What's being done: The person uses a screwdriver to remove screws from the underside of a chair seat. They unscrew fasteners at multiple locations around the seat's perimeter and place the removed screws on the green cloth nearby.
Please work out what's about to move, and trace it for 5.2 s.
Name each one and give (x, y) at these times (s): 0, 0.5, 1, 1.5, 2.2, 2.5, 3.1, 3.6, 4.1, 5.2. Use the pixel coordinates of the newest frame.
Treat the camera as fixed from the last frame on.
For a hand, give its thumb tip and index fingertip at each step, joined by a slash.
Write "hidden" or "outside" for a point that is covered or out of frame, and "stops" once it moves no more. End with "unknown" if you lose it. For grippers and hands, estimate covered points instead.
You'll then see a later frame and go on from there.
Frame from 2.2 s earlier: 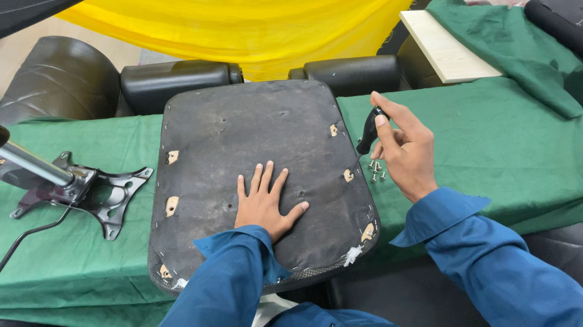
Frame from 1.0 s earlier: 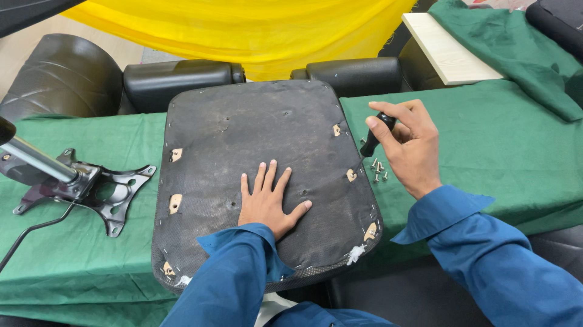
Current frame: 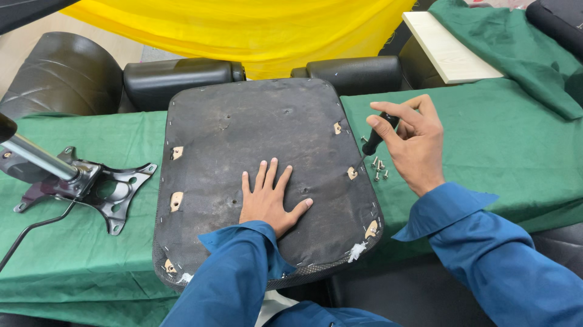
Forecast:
right hand: (371, 118)/(374, 100) (374, 118)/(373, 103) (368, 121)/(369, 103) (371, 120)/(371, 104) (384, 117)/(377, 99) (374, 120)/(373, 101) (374, 117)/(372, 103) (380, 115)/(373, 100) (382, 119)/(377, 98) (384, 118)/(375, 97)

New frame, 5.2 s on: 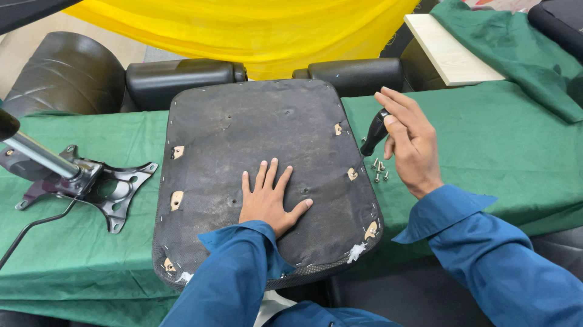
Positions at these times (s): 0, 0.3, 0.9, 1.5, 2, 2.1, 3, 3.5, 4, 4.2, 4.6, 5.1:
black-handled screwdriver: (372, 140) (374, 143) (375, 140) (373, 140) (371, 139) (371, 141) (420, 107) (406, 156) (373, 147) stops
right hand: (386, 118)/(378, 97) (372, 123)/(375, 103) (386, 121)/(379, 103) (383, 123)/(377, 102) (378, 123)/(377, 100) (374, 124)/(374, 105) (444, 124)/(430, 127) (396, 158)/(390, 158) (370, 171)/(375, 161) stops

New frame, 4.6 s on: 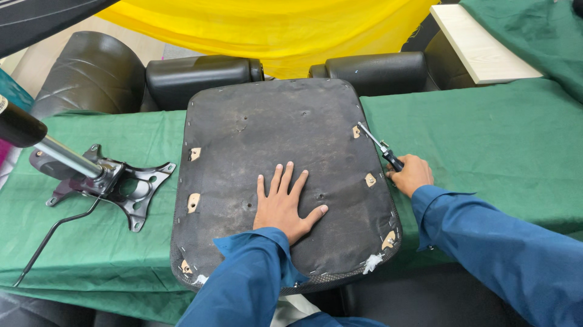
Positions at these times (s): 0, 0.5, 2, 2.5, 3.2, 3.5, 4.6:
black-handled screwdriver: (386, 151) (388, 150) (415, 134) (382, 139) (388, 117) (386, 118) (412, 74)
small silver screw: hidden hidden (388, 146) (357, 151) (365, 133) stops
left hand: (326, 209)/(304, 171) (326, 210)/(304, 171) (328, 206)/(307, 172) (352, 159)/(352, 148) (364, 153)/(363, 133) (364, 153)/(364, 133) (367, 137)/(362, 138)
right hand: (389, 174)/(390, 166) (388, 173)/(394, 168) (392, 145)/(392, 142) (367, 148)/(360, 149) (372, 131)/(369, 131) (370, 130)/(367, 132) (408, 101)/(413, 86)

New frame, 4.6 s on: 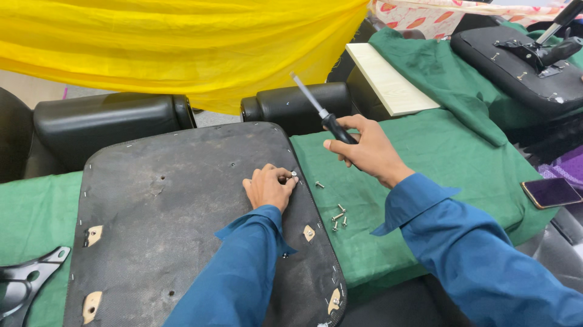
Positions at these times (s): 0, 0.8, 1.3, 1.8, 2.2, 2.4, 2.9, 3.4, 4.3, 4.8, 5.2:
black-handled screwdriver: (328, 120) (312, 136) (305, 138) (308, 138) (306, 140) (305, 142) stops
left hand: (295, 179)/(290, 180) (295, 180)/(289, 180) (294, 179)/(288, 178) (293, 179)/(289, 178) (293, 179)/(289, 179) (293, 179)/(288, 179) (292, 180)/(289, 178) (291, 181)/(289, 176) (292, 184)/(290, 174) (293, 188)/(290, 173) (295, 192)/(290, 174)
right hand: (327, 148)/(331, 131) (305, 122)/(317, 88) (298, 124)/(310, 93) (299, 126)/(310, 93) (296, 129)/(307, 95) (295, 130)/(304, 95) (301, 129)/(300, 104) (304, 127)/(302, 100) (306, 122)/(304, 94) (302, 122)/(300, 100) (300, 123)/(298, 96)

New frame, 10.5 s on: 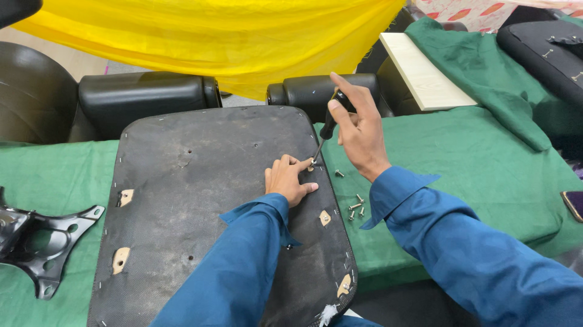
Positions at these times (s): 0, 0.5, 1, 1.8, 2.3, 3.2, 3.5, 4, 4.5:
right hand: (332, 106)/(331, 79) (337, 106)/(336, 77) (333, 111)/(330, 81) (329, 108)/(328, 86) (334, 102)/(330, 81) (332, 103)/(330, 80) (329, 106)/(331, 86) (327, 107)/(326, 89) (325, 104)/(327, 84)

